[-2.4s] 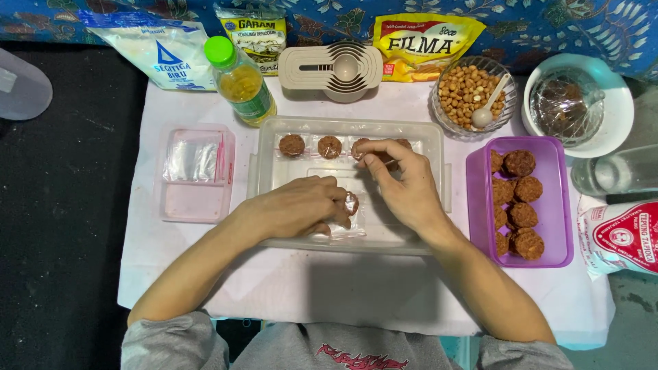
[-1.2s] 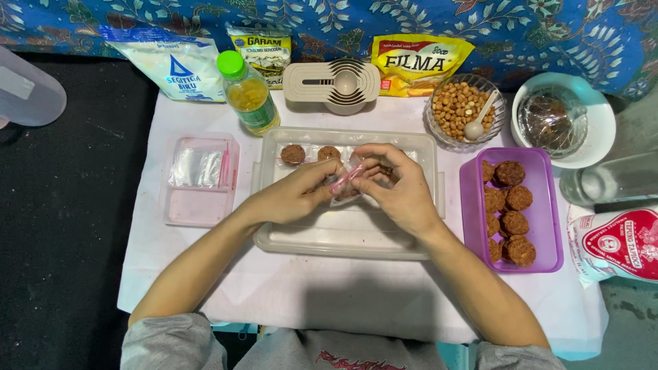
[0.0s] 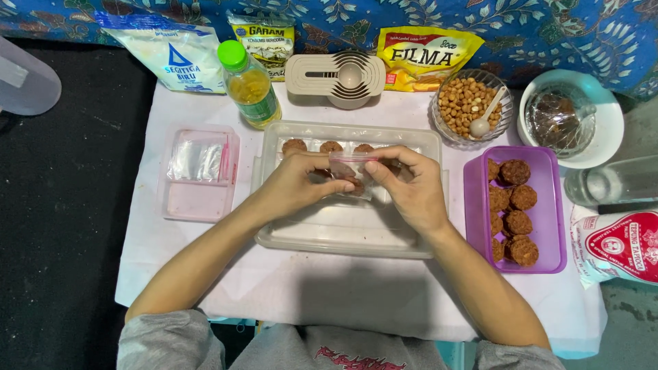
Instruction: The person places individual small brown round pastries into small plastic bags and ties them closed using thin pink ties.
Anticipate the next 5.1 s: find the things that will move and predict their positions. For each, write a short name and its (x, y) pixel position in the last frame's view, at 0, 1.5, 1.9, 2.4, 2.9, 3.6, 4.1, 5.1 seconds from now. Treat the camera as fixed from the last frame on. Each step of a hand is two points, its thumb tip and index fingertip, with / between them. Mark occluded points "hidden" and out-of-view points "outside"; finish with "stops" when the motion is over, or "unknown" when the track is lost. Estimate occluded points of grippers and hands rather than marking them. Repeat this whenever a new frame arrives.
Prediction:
brown round pastry in a small clear zip bag: (351, 182) (348, 189) (345, 192) (341, 191) (340, 192) (343, 193) stops
left hand: (354, 190)/(356, 177) (349, 178)/(355, 171) (350, 180)/(353, 175) (347, 166)/(348, 163) (348, 170)/(350, 166) (348, 171)/(350, 174) (348, 170)/(350, 172) (350, 185)/(353, 178)
right hand: (365, 165)/(366, 153) (351, 181)/(354, 166) (359, 171)/(357, 162) (374, 160)/(366, 155) (426, 131)/(410, 130) (467, 167)/(479, 160) (428, 156)/(430, 122) (353, 187)/(354, 179)

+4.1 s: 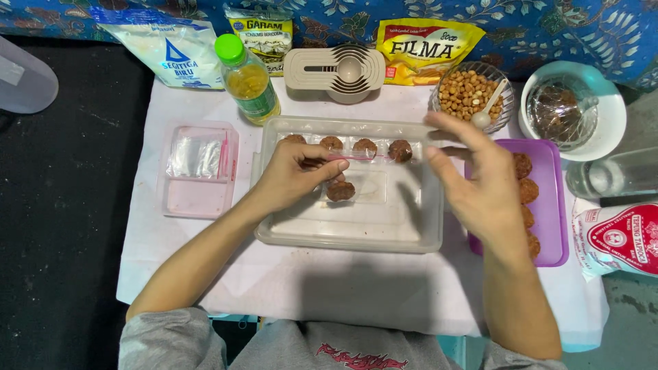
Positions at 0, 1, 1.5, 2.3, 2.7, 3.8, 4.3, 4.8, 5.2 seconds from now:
brown round pastry in a small clear zip bag: (341, 189) (345, 185) (347, 182) (351, 185) (352, 177) (348, 162) (351, 162) stops
left hand: (345, 165)/(348, 167) (348, 180)/(351, 172) (342, 174)/(345, 166) (342, 168)/(343, 165) (349, 170)/(350, 157) (350, 174)/(339, 122) (349, 174)/(351, 147) (347, 169)/(349, 127) (346, 170)/(348, 129)
right hand: (426, 149)/(427, 115) (351, 181)/(352, 173) (354, 179)/(354, 168) (363, 171)/(361, 163) (364, 159)/(362, 153) (351, 173)/(353, 143) (354, 170)/(357, 149) (359, 164)/(367, 134) (360, 164)/(366, 136)

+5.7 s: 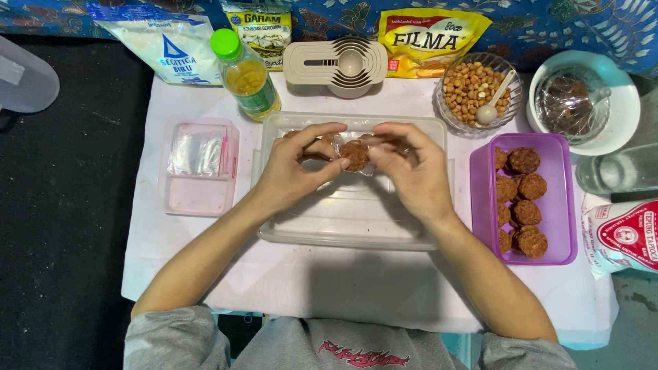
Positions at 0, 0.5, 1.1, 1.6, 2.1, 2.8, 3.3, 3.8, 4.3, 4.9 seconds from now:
brown round pastry in a small clear zip bag: (354, 155) (358, 155) (357, 159) (355, 162) (358, 159) (349, 157) (343, 148) (345, 150) (352, 161) (381, 144)
left hand: (347, 166)/(348, 126) (348, 167)/(346, 124) (342, 151)/(344, 147) (337, 149)/(339, 146) (343, 157)/(336, 129) (347, 163)/(330, 126) (337, 152)/(317, 124) (341, 155)/(320, 125) (347, 165)/(333, 133) (336, 144)/(327, 122)
right hand: (367, 153)/(374, 126) (365, 162)/(376, 120) (362, 163)/(375, 120) (358, 168)/(369, 127) (362, 163)/(375, 122) (364, 154)/(365, 147) (366, 161)/(370, 142) (366, 161)/(375, 150) (374, 152)/(386, 138) (393, 145)/(410, 123)

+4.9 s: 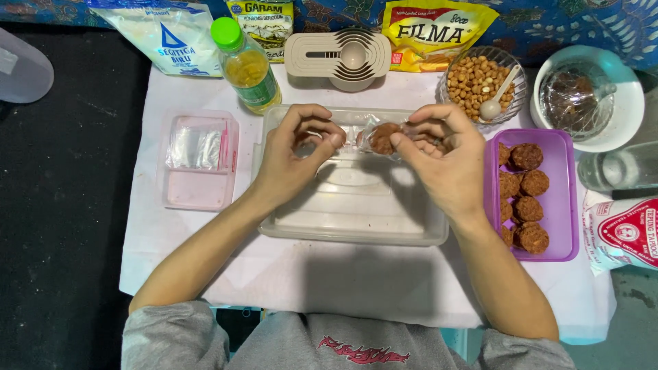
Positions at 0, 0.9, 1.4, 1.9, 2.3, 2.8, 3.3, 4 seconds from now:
brown round pastry in a small clear zip bag: (385, 139) (324, 138) (326, 139) (325, 139) (325, 134) (330, 133) stops
left hand: (340, 138)/(330, 115) (305, 119)/(302, 110) (312, 123)/(309, 116) (309, 120)/(306, 116) (310, 119)/(307, 115) (303, 111)/(300, 105) (202, 81)/(200, 81) (194, 135)/(198, 131)
right hand: (397, 140)/(415, 118) (326, 135)/(332, 123) (333, 135)/(339, 127) (331, 153)/(329, 142) (334, 152)/(329, 147) (355, 133)/(351, 137) (364, 129)/(360, 111) (372, 133)/(364, 114)

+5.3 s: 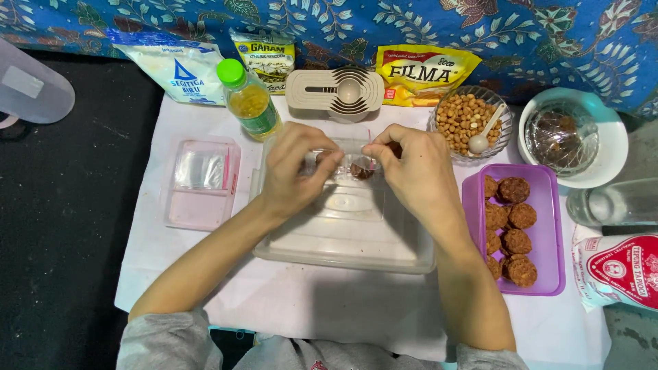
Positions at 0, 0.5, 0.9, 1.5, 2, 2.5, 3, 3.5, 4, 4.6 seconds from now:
small empty clear bag with pink zip strip: (350, 154) (345, 165) (338, 160) (332, 159) (333, 160) (333, 158) (335, 155) (338, 156) (336, 156) (331, 155)
left hand: (342, 154)/(338, 150) (343, 152)/(339, 143) (345, 161)/(336, 151) (335, 159)/(327, 158) (332, 161)/(321, 161) (331, 163)/(319, 167) (335, 153)/(323, 157) (333, 155)/(321, 159) (327, 153)/(318, 155) (308, 129)/(311, 118)
right hand: (369, 149)/(371, 153) (346, 160)/(349, 168) (347, 154)/(343, 150) (336, 160)/(330, 152) (334, 155)/(333, 157) (338, 158)/(338, 160) (340, 151)/(335, 144) (347, 156)/(353, 149) (349, 149)/(347, 160) (357, 150)/(333, 156)

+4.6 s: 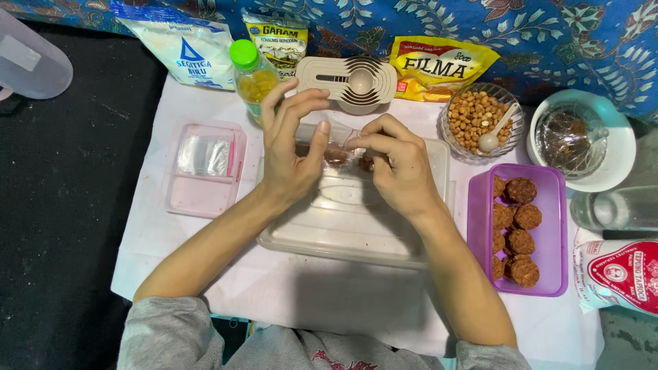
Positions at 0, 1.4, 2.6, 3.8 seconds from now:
left hand: (324, 117)/(328, 106) (341, 129)/(351, 117) (338, 132)/(345, 119) (341, 135)/(345, 127)
right hand: (370, 141)/(346, 146) (369, 150)/(348, 130) (359, 146)/(350, 127) (354, 155)/(344, 134)

